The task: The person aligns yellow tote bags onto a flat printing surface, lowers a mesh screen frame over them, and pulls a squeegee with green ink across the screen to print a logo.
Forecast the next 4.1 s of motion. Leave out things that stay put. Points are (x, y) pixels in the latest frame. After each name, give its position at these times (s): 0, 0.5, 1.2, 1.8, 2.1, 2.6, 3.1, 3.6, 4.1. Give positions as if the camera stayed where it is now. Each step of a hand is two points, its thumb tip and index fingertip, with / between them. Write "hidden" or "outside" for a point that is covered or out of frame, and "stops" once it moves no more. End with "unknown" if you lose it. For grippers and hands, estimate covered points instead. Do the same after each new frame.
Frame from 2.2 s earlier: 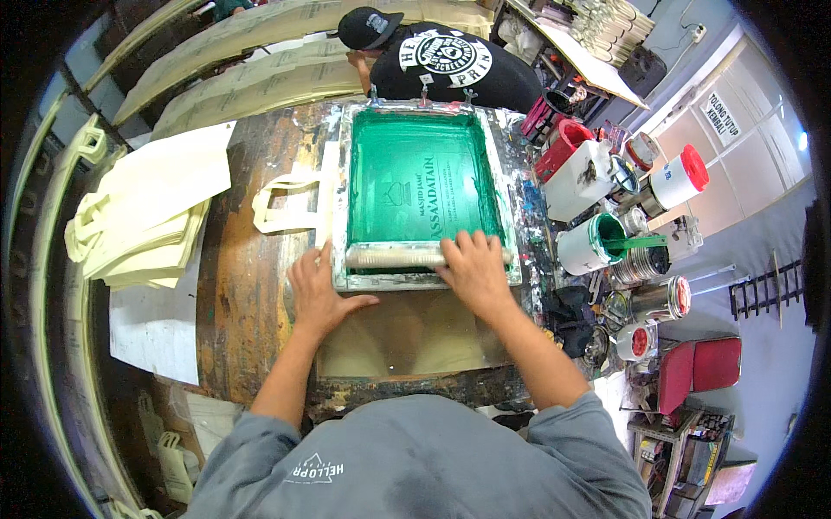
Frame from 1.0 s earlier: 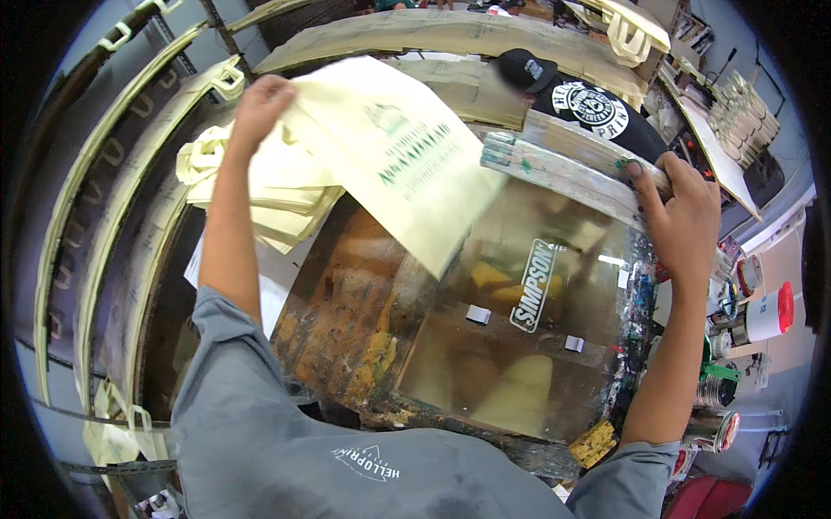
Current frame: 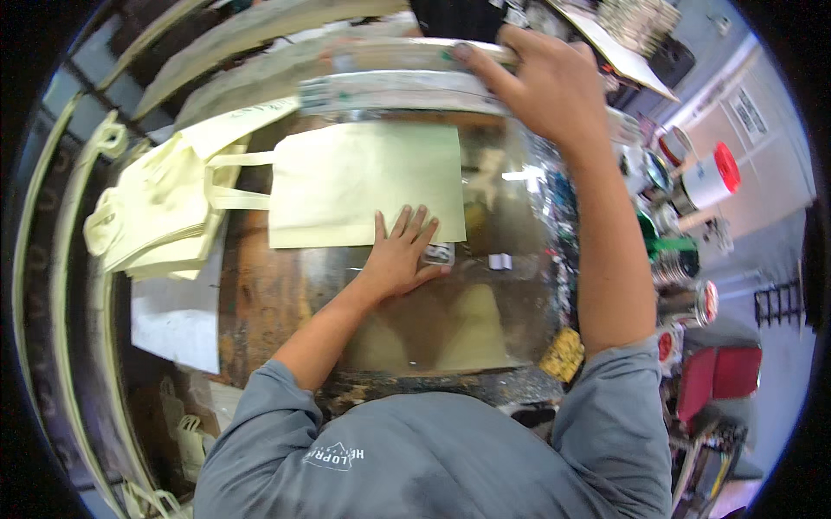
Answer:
screen printing frame with green mesh: (435, 93) (465, 94) (441, 181) (449, 183) (451, 184) (439, 173) (439, 173) (435, 180) (443, 177)
wooden squeegee: (441, 54) (462, 54) (449, 200) (454, 213) (448, 119) (433, 97) (445, 180) (448, 236) (451, 251)
yellow tote bag: (361, 184) (435, 198) (329, 190) stops
left hand: (440, 264)/(426, 221) (524, 298)/(503, 233) (398, 280)/(355, 233) (404, 297)/(355, 245) (397, 292)/(351, 242) (439, 104)/(413, 84) (447, 189)/(414, 177) (418, 282)/(375, 224) (391, 284)/(363, 245)
right hand: (461, 56)/(512, 59) (449, 36)/(519, 68) (468, 220)/(467, 182) (474, 228)/(476, 207) (462, 133)/(463, 108) (461, 117)/(457, 92) (477, 199)/(472, 171) (471, 254)/(470, 226) (459, 270)/(463, 245)

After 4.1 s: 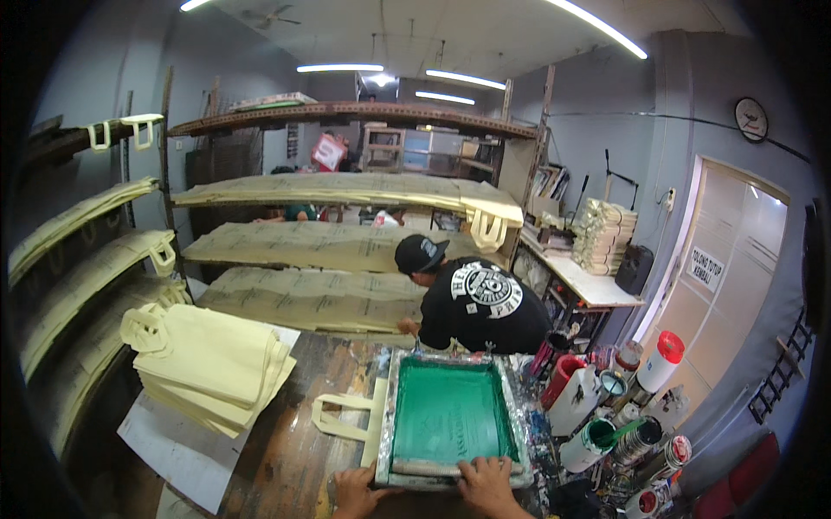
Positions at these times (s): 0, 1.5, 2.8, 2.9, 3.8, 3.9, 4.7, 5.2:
screen printing frame with green mesh: (451, 418) (460, 367) (436, 369) (437, 369) (465, 386) (463, 381) (480, 362) (494, 363)
wooden squeegee: (452, 470) (468, 341) (471, 341) (472, 342) (469, 358) (467, 353) (480, 330) (481, 332)
yellow tote bag: (364, 420) (352, 400) (315, 305) (315, 305) (315, 305) (315, 305) hidden hidden
bunch of yellow tote bags: hidden hidden (212, 359) (213, 357) (223, 352) (218, 351) (369, 420) (409, 411)
left hand: (399, 492)/(380, 461) (280, 329)/(280, 310) (226, 394)/(224, 379) (225, 394)/(223, 379) (223, 384)/(228, 370) (213, 382)/(221, 371) (400, 458)/(410, 443) (439, 450)/(450, 437)
right hand: (458, 483)/(461, 466) (481, 348)/(503, 342) (491, 344)/(512, 333) (492, 345)/(513, 334) (473, 362)/(502, 361) (468, 356)/(498, 357) (465, 332)/(491, 332) (456, 332)/(479, 331)

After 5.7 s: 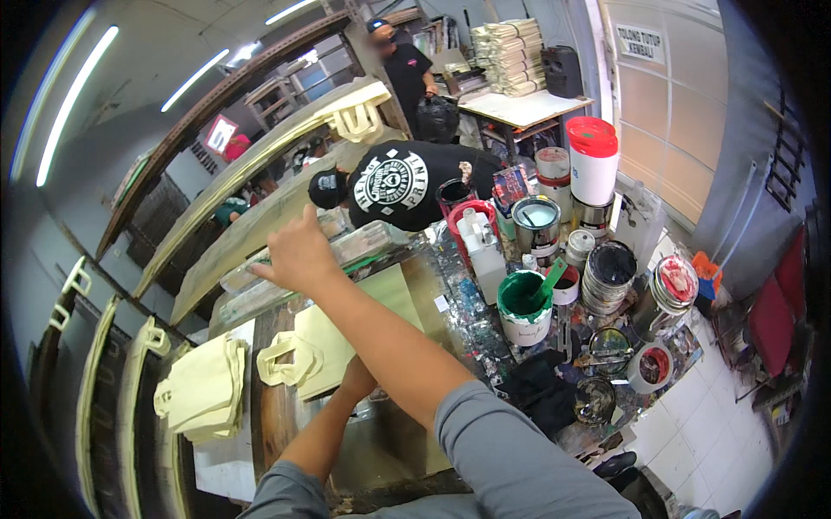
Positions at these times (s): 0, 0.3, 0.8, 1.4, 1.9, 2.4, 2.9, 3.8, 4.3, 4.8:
screen printing frame with green mesh: (318, 272) (305, 269) (314, 265) (315, 258) (308, 262) (316, 273) (300, 269) (303, 265) (314, 267) (307, 274)
wooden squeegee: (292, 253) (284, 242) (284, 243) (273, 244) (275, 252) hidden hidden hidden hidden hidden
bunch of yellow tote bags: (348, 331) (342, 332) (355, 335) (374, 338) (393, 336) (400, 347) (376, 347) (377, 345) (387, 343) (379, 344)
left hand: (385, 364)/(384, 349) (387, 362)/(385, 344) (380, 375)/(375, 354) (403, 380)/(399, 363) (364, 311)/(350, 296) (370, 312)/(353, 294) (338, 370)/(328, 347) (380, 384)/(369, 359) (390, 387)/(378, 360) (414, 385)/(409, 366)
right hand: (257, 272)/(264, 215) (256, 260)/(283, 234) (265, 254)/(296, 223) (260, 247)/(305, 228) (261, 242)/(306, 236) (246, 228)/(297, 224) (249, 242)/(298, 234) (251, 243)/(297, 220) (254, 241)/(294, 204) (251, 250)/(287, 216)

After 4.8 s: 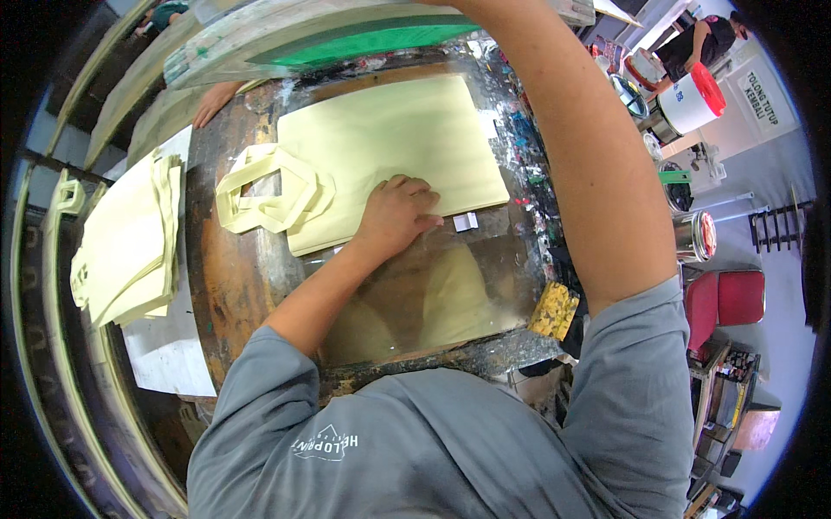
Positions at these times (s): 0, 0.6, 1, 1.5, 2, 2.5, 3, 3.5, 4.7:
screen printing frame with green mesh: (357, 32) (358, 29) (343, 24) (371, 112) (401, 140) (398, 151) (390, 156) (390, 156) (341, 67)
wooden squeegee: hidden hidden hidden (354, 110) (405, 178) (388, 106) (362, 59) (382, 116) (320, 20)
bunch of yellow tote bags: (390, 160) (387, 159) (380, 161) (256, 182) stops
left hand: (437, 223)/(432, 196) (437, 237)/(433, 227) (409, 218)/(398, 194) (312, 197)/(277, 152) (365, 270)/(304, 222) (363, 278)/(301, 226) (359, 59)/(328, 39) (380, 122)/(341, 126) (312, 214)/(288, 195)
right hand: outside outside outside (394, 132)/(426, 82) (443, 200)/(441, 156) (411, 117)/(404, 93) (388, 71)/(379, 45) (409, 126)/(400, 99) (321, 7)/(410, 6)

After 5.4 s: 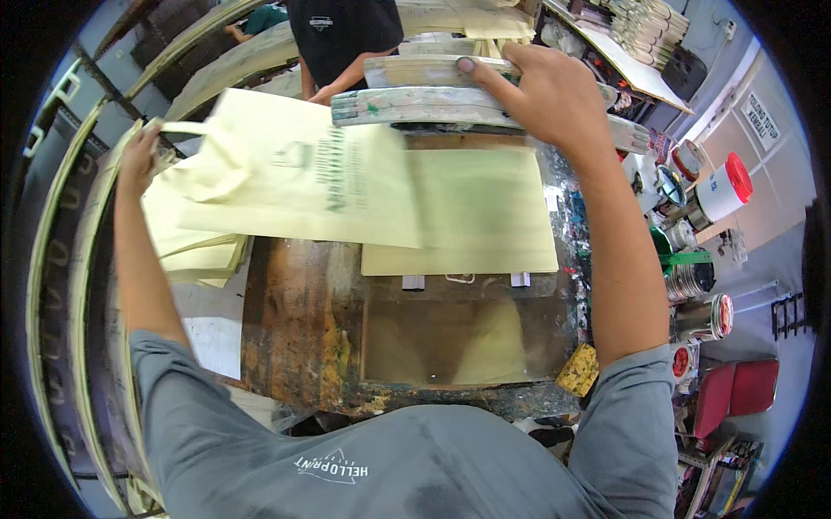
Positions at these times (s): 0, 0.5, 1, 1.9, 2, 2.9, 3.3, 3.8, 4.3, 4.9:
screen printing frame with green mesh: (467, 110) (474, 170) (463, 206) (463, 213) (463, 213) (470, 189) (458, 116) (476, 111) (481, 104) (463, 181)
wooden squeegee: (474, 74) (475, 131) (470, 253) (457, 155) (463, 171) (469, 245) (461, 71) (477, 68) (484, 59) (463, 139)
yellow tote bag: (305, 169) (271, 188) (271, 188) hidden hidden hidden hidden hidden hidden hidden
yellow tote bag: (461, 211) (461, 211) (461, 211) (461, 211) (461, 211) (461, 211) (451, 209) (382, 189) (256, 200) (256, 200)
yellow tote bag: hidden hidden hidden hidden hidden hidden hidden (501, 223) (463, 211) (347, 198)
left hand: (155, 123)/(158, 128) (398, 193)/(364, 164) (415, 307)/(370, 259) (454, 160)/(421, 147) (458, 179)/(423, 169) (404, 284)/(364, 243) (378, 260)/(347, 255) (266, 146)/(261, 153) (494, 303)/(481, 239) (411, 216)/(380, 169)
right hand: (465, 71)/(512, 70) (481, 160)/(508, 127) (490, 265)/(492, 236) (470, 167)/(472, 143) (477, 183)/(478, 159) (491, 266)/(508, 224) (479, 57)/(538, 92) (479, 69)/(519, 69) (480, 43)/(534, 69) (489, 160)/(522, 134)

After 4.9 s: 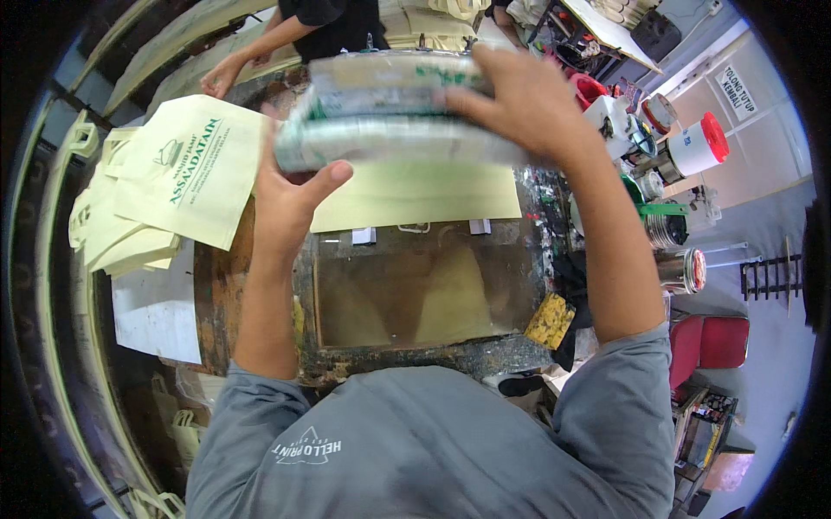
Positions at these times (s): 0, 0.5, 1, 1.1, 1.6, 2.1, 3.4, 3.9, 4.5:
screen printing frame with green mesh: (415, 123) (422, 154) (422, 149) (424, 148) (424, 148) (424, 148) (432, 33) (426, 44) (428, 44)
wooden squeegee: (415, 78) (424, 202) (416, 73) (417, 64) (418, 117) (424, 195) outside stops
yellow tote bag: (415, 195) (415, 195) (415, 195) (415, 195) (415, 195) (415, 195) (379, 141) (161, 167) (164, 157)
yellow tote bag: hidden hidden hidden hidden hidden hidden (410, 212) (410, 212) (348, 156)
left hand: (357, 162)/(324, 117) (377, 265)/(324, 213) (358, 245)/(300, 194) (376, 140)/(334, 91) (414, 125)/(381, 117) (397, 227)/(356, 185) (263, 106)/(253, 110) (102, 199)/(89, 196) (379, 191)/(377, 178)
right hand: (445, 99)/(484, 73) (453, 216)/(456, 189) (440, 86)/(439, 57) (439, 78)/(436, 49) (449, 135)/(445, 107) (449, 213)/(454, 185) outside outside/(496, 10) outside/(487, 4)

